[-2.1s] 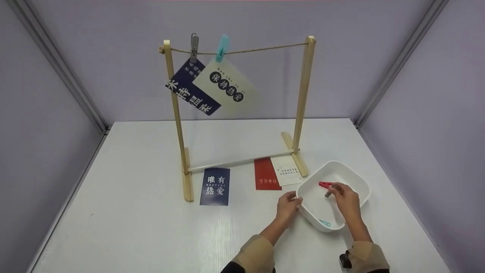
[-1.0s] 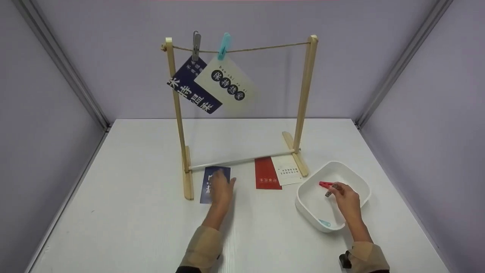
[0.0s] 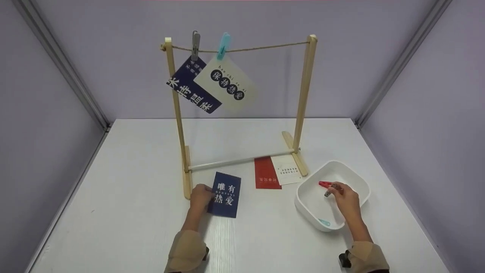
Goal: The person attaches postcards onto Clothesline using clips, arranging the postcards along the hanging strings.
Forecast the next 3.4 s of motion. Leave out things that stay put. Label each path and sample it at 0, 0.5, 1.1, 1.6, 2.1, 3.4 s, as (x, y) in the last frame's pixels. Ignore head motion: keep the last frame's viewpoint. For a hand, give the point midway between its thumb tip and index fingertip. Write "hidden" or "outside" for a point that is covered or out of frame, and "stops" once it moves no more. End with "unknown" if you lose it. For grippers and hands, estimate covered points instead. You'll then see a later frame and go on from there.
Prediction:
navy postcard with four large characters in a square: (224, 195) (241, 166) (245, 118) (243, 103) (242, 96) (239, 87)
gray clothespin: (330, 191) (331, 187) (327, 145) (315, 99) (292, 50) (249, 34)
left hand: (211, 193) (226, 169) (231, 127) (229, 114) (229, 110) (226, 101)
right hand: (331, 186) (332, 182) (329, 142) (317, 94) (293, 43) (248, 22)

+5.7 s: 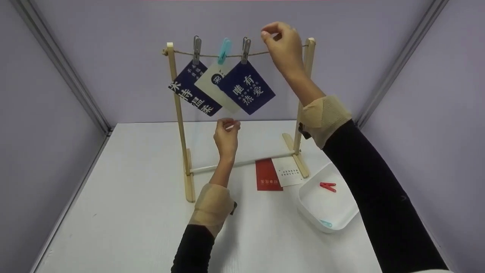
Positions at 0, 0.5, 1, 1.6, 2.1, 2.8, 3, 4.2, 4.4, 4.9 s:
white postcard with small text: (287, 171) (287, 171) (287, 171) (287, 171) (287, 171) (287, 171) (287, 171) (287, 171) (287, 170) (267, 180)
red clothespin: (328, 187) (328, 187) (328, 187) (328, 185) (334, 183) stops
red postcard: (268, 175) (268, 175) (268, 175) (268, 175) (268, 175) (268, 175) (268, 175) (268, 175) (268, 175) (255, 200)
left hand: (235, 121) (268, 165) (294, 193) (301, 199) (301, 196) (301, 197) (301, 197) (290, 182) (285, 187) (276, 200)
right hand: (262, 33) (296, 102) (326, 169) (332, 188) (335, 182) (341, 180) stops

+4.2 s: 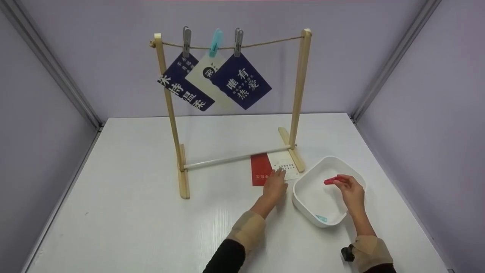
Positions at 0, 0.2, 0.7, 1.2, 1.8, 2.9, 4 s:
white postcard with small text: (283, 165) (283, 166) (262, 176) (260, 184) (259, 183) (252, 185) (276, 156)
red postcard: (263, 170) (263, 170) (250, 196) (254, 201) stops
left hand: (285, 178) (281, 182) (271, 196) (262, 184) (262, 183) (255, 171) (266, 147)

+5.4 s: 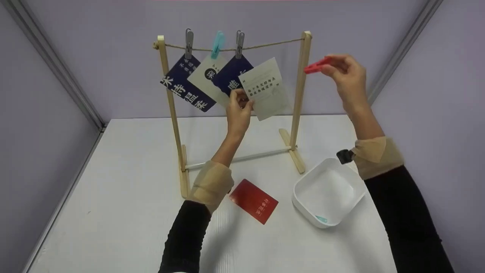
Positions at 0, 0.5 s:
red clothespin: (318, 66) (277, 32)
right hand: (323, 63) (281, 25)

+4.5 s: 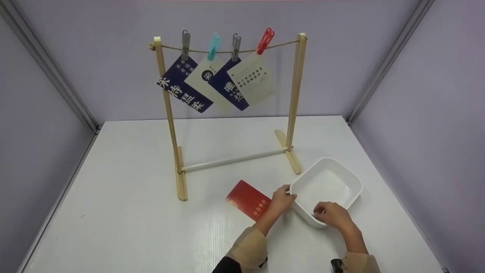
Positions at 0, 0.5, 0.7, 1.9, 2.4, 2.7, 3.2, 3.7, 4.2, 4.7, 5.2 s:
red postcard: (250, 201) (250, 201) (250, 201) (250, 201) (250, 201) (250, 201) (250, 201) (252, 203) (250, 202) (246, 207) (259, 184)
light blue clothespin: (315, 213) (313, 210) (315, 204) (316, 200) (320, 194) stops
left hand: (294, 191) (294, 191) (294, 191) (294, 191) (294, 191) (294, 191) (286, 185) (252, 202) (249, 200) (244, 195) (253, 177)
right hand: (314, 215) (314, 213) (315, 207) (315, 193) (321, 194) stops

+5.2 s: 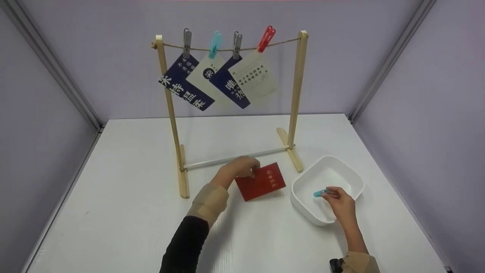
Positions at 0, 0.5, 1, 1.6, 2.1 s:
red postcard: (261, 182) (276, 139) (279, 115) (278, 92) (277, 83)
light blue clothespin: (321, 193) (322, 190) (328, 151) (321, 64) (301, 33)
left hand: (255, 174) (264, 139) (266, 117) (267, 99) (268, 91)
right hand: (324, 191) (324, 188) (331, 149) (325, 60) (304, 25)

